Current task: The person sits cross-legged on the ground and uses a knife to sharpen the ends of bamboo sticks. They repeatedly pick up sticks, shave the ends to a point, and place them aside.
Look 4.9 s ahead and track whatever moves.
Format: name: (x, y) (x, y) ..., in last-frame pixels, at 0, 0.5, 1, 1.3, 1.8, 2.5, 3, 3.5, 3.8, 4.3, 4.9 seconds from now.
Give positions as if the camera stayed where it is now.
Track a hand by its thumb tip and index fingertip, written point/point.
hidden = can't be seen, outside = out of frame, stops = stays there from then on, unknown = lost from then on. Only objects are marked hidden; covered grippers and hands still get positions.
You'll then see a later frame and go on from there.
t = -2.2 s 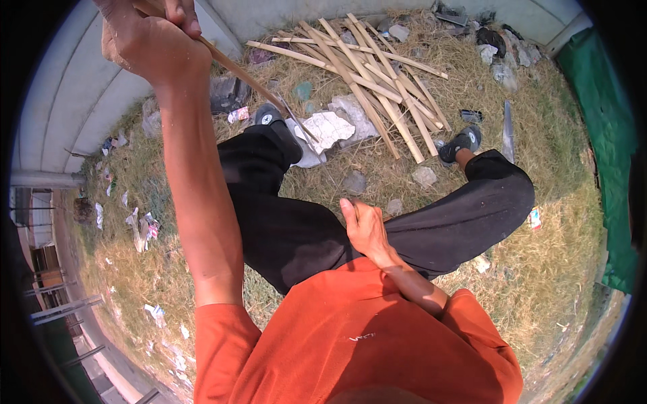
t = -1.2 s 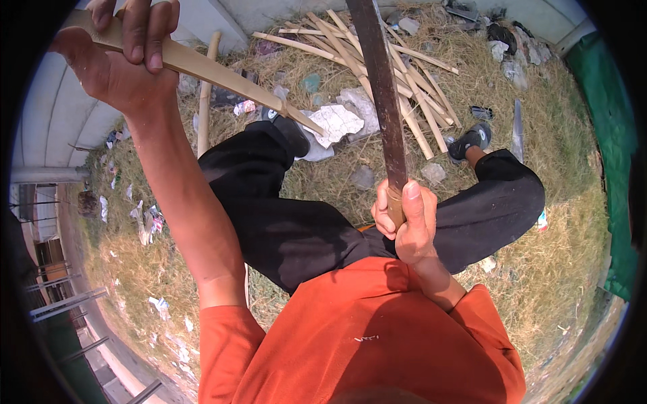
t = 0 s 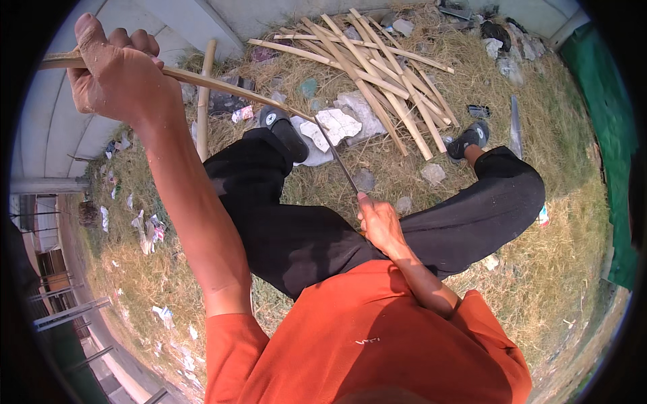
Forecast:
machete with wooden handle: (341, 165) (354, 156) (375, 133) (373, 145) (380, 133) (409, 145) (393, 148) (382, 148) (375, 151) (386, 153) (385, 151)
pointed bamboo slat: (207, 83) (195, 75) (128, 39) (130, 19) hidden (325, 30) (417, 85) stops
splintered tan bamboo slat: (359, 84) (359, 84) (359, 84) (359, 84) (359, 84) (359, 84) (359, 84) (359, 84) (359, 84) (359, 84) (373, 43)
left hand: (92, 18)/(107, 44) (100, 13)/(116, 36) (80, 34)/outside (102, 3)/outside unknown
right hand: (361, 194)/(364, 218) (367, 183)/(366, 208) (395, 177)/(390, 200) (395, 186)/(389, 209) (400, 183)/(395, 206) (422, 202)/(406, 222) (404, 199)/(390, 215) (395, 194)/(384, 211) (387, 191)/(380, 210) (393, 192)/(382, 208) (393, 192)/(380, 209)

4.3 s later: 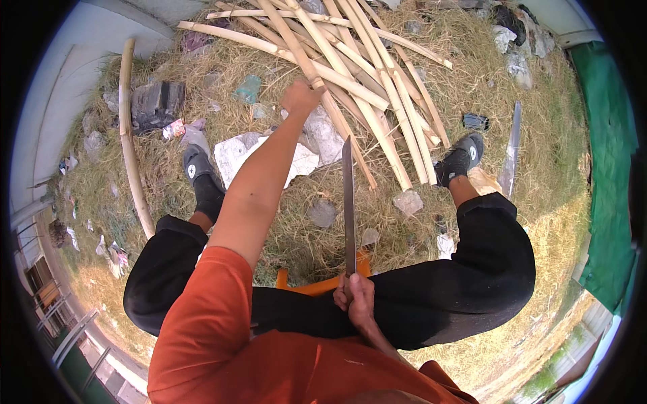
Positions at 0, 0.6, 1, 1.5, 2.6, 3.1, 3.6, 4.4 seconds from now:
machete with wooden handle: (349, 210) (347, 209) (402, 202) (304, 183) (304, 191) (298, 201) (330, 177) (391, 159)
splintered tan bamboo slat: (318, 86) (320, 87) (302, 111) (263, 174) (274, 184) (276, 185) (289, 188) (272, 165)
left hand: (324, 90)/(307, 91) (324, 100)/(306, 78) (301, 97)/(287, 84) (267, 177)/(262, 173) (292, 275)/(293, 271) (295, 279)/(296, 275) (308, 300)/(308, 289) (303, 289)/(300, 278)
right hand: (355, 274)/(341, 286) (355, 275)/(340, 287) (352, 271)/(356, 284) (287, 255)/(306, 254) (293, 262)/(308, 254) (293, 268)/(307, 255) (298, 231)/(316, 233) (338, 217)/(334, 221)

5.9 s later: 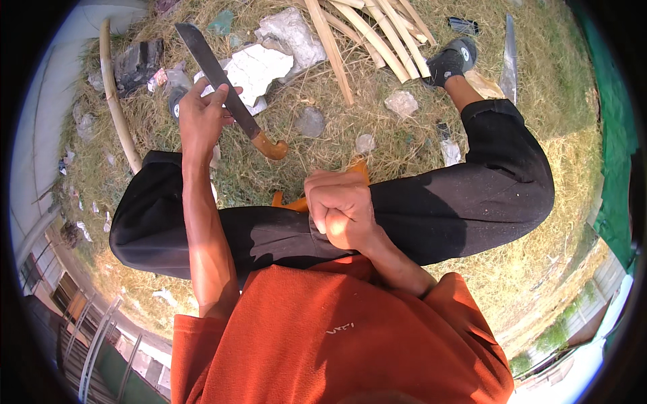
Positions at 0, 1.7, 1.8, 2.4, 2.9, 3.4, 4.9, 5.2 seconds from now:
machete with wooden handle: (227, 96) (567, 48) (568, 51) (524, 46) (521, 37) (525, 37) (424, 4) (515, 55)
splintered tan bamboo slat: (327, 40) (327, 40) (327, 40) (327, 40) (327, 40) (327, 40) (327, 40) outside
wide pale bamboo slat: outside outside outside outside outside outside (407, 3) (509, 22)
left hand: (226, 86)/(226, 78) (277, 24)/(266, 4) (280, 22)/outside outside outside unknown
right hand: (326, 209)/(327, 220) (566, 90)/(514, 45) (565, 95)/(516, 51) (528, 83)/(488, 56) (525, 83)/(483, 58) (529, 84)/(484, 58) (380, 101)/(394, 75) (459, 84)/(463, 64)

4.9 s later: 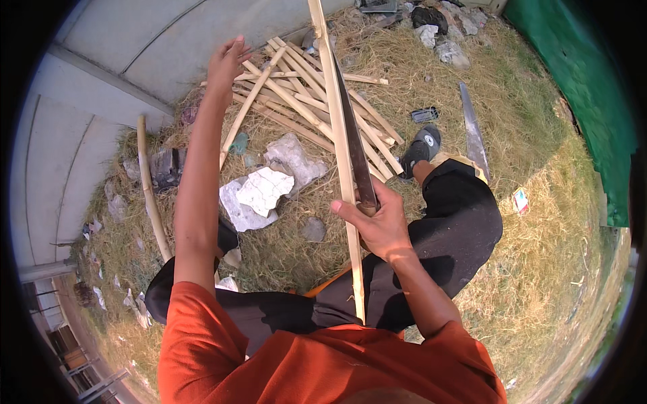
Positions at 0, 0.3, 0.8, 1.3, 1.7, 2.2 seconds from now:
machete with wooden handle: (351, 131) (419, 137) (453, 41) (408, 135) (278, 120) (218, 87)
splintered tan bamboo slat: (249, 103) (240, 113) (232, 100) (320, 86) stops
wide pale bamboo slat: (339, 136) (405, 119) (434, 108) (392, 124) (249, 112) (145, 120)
left hand: (240, 45)/(239, 45) (216, 192)/(201, 182) (206, 171)/(206, 176) (353, 101)/(346, 106) (211, 50)/(221, 44) (100, 137)/(106, 117)
right hand: (334, 207)/(345, 186) (382, 179)/(388, 162) (414, 153)/(419, 136) (370, 171)/(372, 156) (287, 219)/(292, 195) (210, 197)/(228, 154)

